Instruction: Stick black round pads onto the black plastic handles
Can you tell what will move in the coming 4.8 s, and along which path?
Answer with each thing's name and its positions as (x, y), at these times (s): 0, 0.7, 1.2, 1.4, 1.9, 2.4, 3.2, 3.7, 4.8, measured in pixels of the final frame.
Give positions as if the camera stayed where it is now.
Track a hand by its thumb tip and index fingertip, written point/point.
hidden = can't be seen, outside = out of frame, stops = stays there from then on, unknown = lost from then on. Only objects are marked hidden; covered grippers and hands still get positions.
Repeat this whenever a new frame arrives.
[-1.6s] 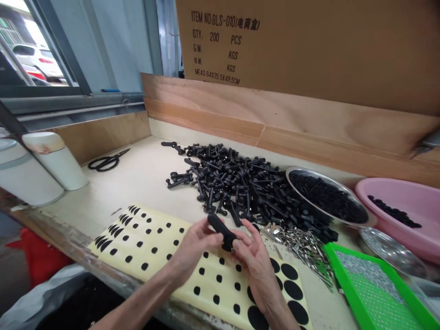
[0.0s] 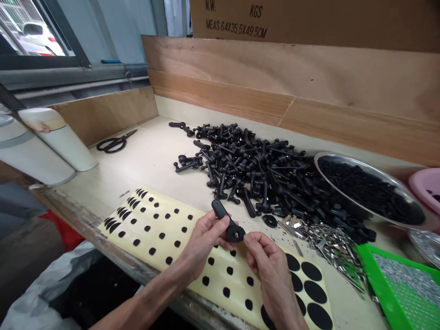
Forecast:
black plastic handle: (227, 222) (228, 222) (227, 222) (227, 222) (224, 236) hidden hidden hidden hidden
black round pad: (235, 235) (238, 235) (238, 235) (237, 235) (230, 250) hidden hidden hidden hidden
left hand: (231, 216)/(234, 220) (236, 224)/(236, 220) (237, 230)/(234, 222) (236, 229)/(233, 221) (231, 231)/(228, 235) (162, 260)/(169, 254) (283, 278)/(288, 265) (278, 262)/(279, 270) (235, 211)/(237, 206)
right hand: (246, 233)/(245, 247) (246, 232)/(245, 246) (244, 236)/(244, 247) (246, 234)/(249, 236) (247, 238)/(238, 243) (300, 270)/(295, 263) (299, 266)/(297, 272) (303, 274)/(295, 270) (262, 235)/(271, 217)

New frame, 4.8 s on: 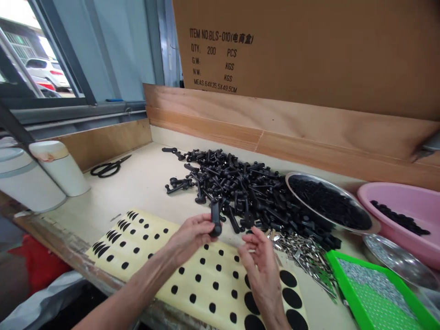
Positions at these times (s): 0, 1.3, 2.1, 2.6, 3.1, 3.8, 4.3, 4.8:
black plastic handle: (216, 219) (220, 243) (219, 242) (218, 245) (218, 245) (217, 245) (215, 241) (213, 242)
left hand: (219, 226)/(222, 222) (225, 245)/(228, 239) (224, 246)/(227, 239) (225, 248)/(228, 241) (228, 253)/(226, 242) (226, 256)/(225, 243) (221, 244)/(219, 234) (223, 251)/(219, 235)
right hand: (242, 246)/(250, 231) (238, 251)/(240, 265) (236, 251)/(238, 265) (234, 254)/(237, 268) (242, 257)/(237, 261) (242, 258)/(235, 264) (241, 267)/(229, 245) (236, 274)/(232, 249)

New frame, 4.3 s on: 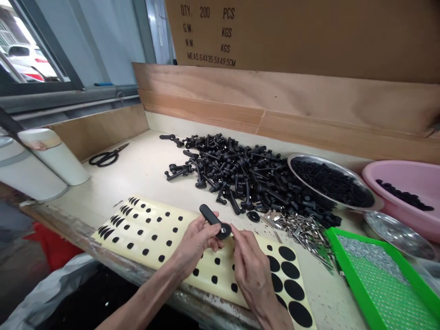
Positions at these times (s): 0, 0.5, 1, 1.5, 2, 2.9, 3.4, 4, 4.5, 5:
black plastic handle: (214, 222) (212, 222) (205, 231) hidden hidden hidden hidden hidden hidden hidden
black round pad: (224, 231) (224, 232) (214, 244) hidden hidden hidden hidden hidden hidden hidden
black plastic handle: (221, 195) (221, 195) (221, 195) (221, 195) (221, 195) (221, 195) (222, 195) (230, 223) (224, 217) (225, 219)
black round pad: hidden hidden hidden (251, 256) (251, 256) (235, 234) (257, 224) (244, 227) (234, 230) (231, 230)
left hand: (220, 224)/(218, 216) (222, 230)/(218, 216) (208, 253)/(208, 228) unknown
right hand: (240, 244)/(228, 225) (235, 251)/(231, 229) (234, 246)/(230, 248) (261, 259)/(259, 258) (260, 262)/(259, 267) (244, 235)/(245, 245) (264, 237)/(265, 237) (241, 234)/(258, 213) (243, 230)/(243, 245) (240, 229)/(240, 243)

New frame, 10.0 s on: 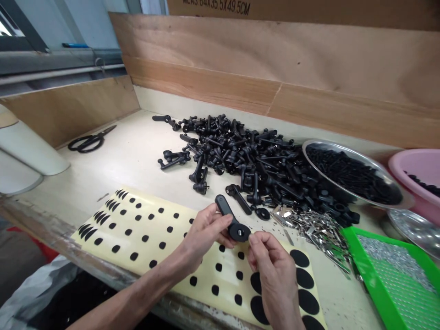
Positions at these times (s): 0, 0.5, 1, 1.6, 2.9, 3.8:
left hand: (235, 213)/(238, 218) (234, 212)/(237, 218) (235, 212)/(238, 218) (237, 214)/(239, 220) (236, 213)/(241, 211) (242, 229)/(242, 214)

